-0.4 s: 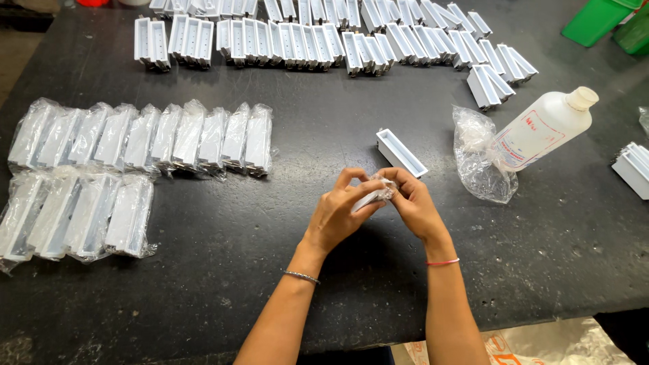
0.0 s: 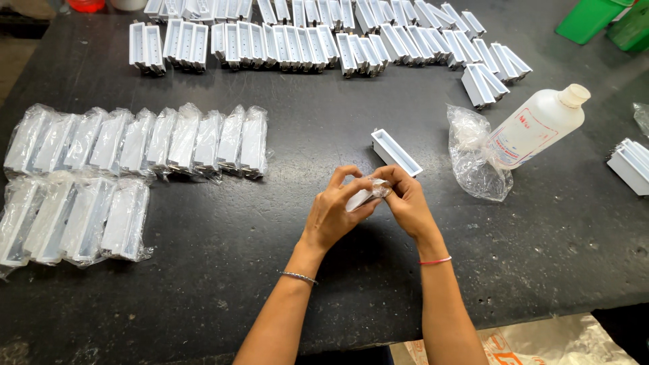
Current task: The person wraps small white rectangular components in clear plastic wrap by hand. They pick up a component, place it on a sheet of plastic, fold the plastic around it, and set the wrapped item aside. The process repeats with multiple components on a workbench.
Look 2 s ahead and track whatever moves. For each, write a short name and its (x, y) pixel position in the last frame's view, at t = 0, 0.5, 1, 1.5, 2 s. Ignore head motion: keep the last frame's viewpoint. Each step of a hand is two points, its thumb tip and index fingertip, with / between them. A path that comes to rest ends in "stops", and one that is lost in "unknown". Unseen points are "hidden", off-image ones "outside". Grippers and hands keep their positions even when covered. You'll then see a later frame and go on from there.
white rectangular component in clear plastic wrap: (365, 196) (361, 194) (364, 194) (360, 188) (366, 158)
left hand: (378, 204)/(370, 187) (377, 202)/(367, 182) (381, 205)/(372, 184) (374, 194)/(356, 178) (369, 162)/(349, 147)
right hand: (379, 186)/(373, 179) (378, 191)/(372, 183) (380, 185)/(381, 178) (384, 182)/(372, 183) (383, 160)/(380, 137)

